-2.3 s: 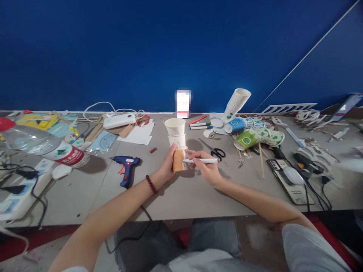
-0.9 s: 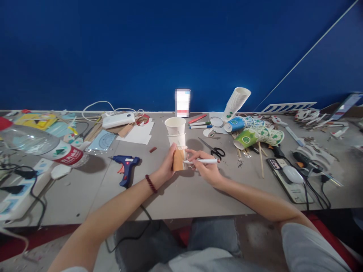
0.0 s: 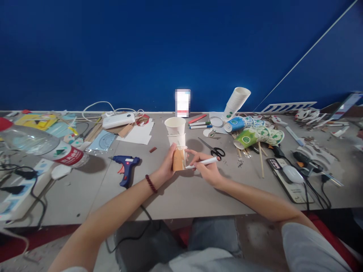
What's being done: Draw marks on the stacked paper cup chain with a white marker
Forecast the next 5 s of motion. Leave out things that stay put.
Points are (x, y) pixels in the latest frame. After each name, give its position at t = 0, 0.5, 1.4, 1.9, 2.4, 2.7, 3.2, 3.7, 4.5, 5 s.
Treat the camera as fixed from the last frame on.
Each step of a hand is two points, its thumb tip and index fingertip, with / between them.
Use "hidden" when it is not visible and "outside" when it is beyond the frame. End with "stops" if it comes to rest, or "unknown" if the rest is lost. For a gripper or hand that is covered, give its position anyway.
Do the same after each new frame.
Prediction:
right hand: (192, 163)/(192, 169) (192, 157)/(191, 161) (191, 160)/(190, 165) (190, 158)/(189, 162) (191, 158)/(190, 162) (191, 158)/(191, 163) (191, 159)/(191, 165) stops

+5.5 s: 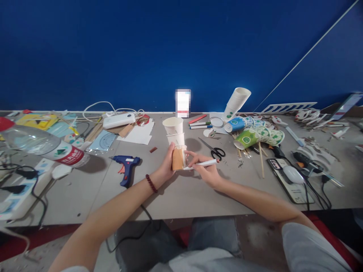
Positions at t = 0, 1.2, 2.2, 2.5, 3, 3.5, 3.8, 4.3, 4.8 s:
white marker: (201, 165) (202, 163) (203, 164) (202, 164) (201, 164) (204, 154) (207, 150) (205, 154) (204, 156)
left hand: (173, 141)/(184, 149) (174, 141)/(185, 148) (173, 141)/(185, 148) (173, 141)/(184, 148) (173, 142)/(185, 148) (168, 139)/(186, 147) (176, 142)/(188, 148) (175, 142)/(187, 149) (180, 143)/(190, 150)
right hand: (190, 164)/(190, 169) (191, 164)/(191, 168) (192, 164)/(191, 168) (191, 163)/(191, 169) (189, 163)/(190, 168) (195, 152)/(193, 151) (198, 148)/(198, 149) (196, 154)/(197, 153) (195, 155)/(196, 154)

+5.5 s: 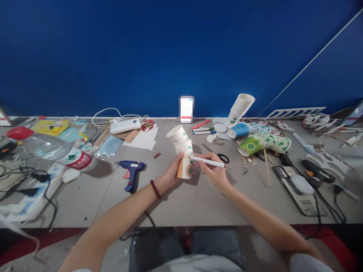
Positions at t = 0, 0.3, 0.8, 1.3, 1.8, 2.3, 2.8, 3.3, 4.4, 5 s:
white marker: (208, 162) (208, 162) (208, 165) (212, 164) (207, 178) (206, 181) (206, 181) (211, 175) (199, 154) (200, 156)
left hand: (184, 150)/(194, 156) (185, 150)/(195, 156) (183, 150)/(192, 157) (179, 148)/(190, 154) (179, 148)/(191, 156) (180, 149)/(192, 156) (180, 148)/(192, 157) (180, 148)/(193, 157) (177, 147)/(186, 151) (179, 149)/(185, 152)
right hand: (199, 160)/(199, 160) (198, 161)/(199, 161) (197, 164)/(200, 166) (202, 162)/(203, 163) (197, 176)/(198, 176) (196, 178)/(196, 178) (195, 179)/(196, 179) (202, 174)/(200, 171) (190, 156)/(191, 155) (190, 158)/(190, 156)

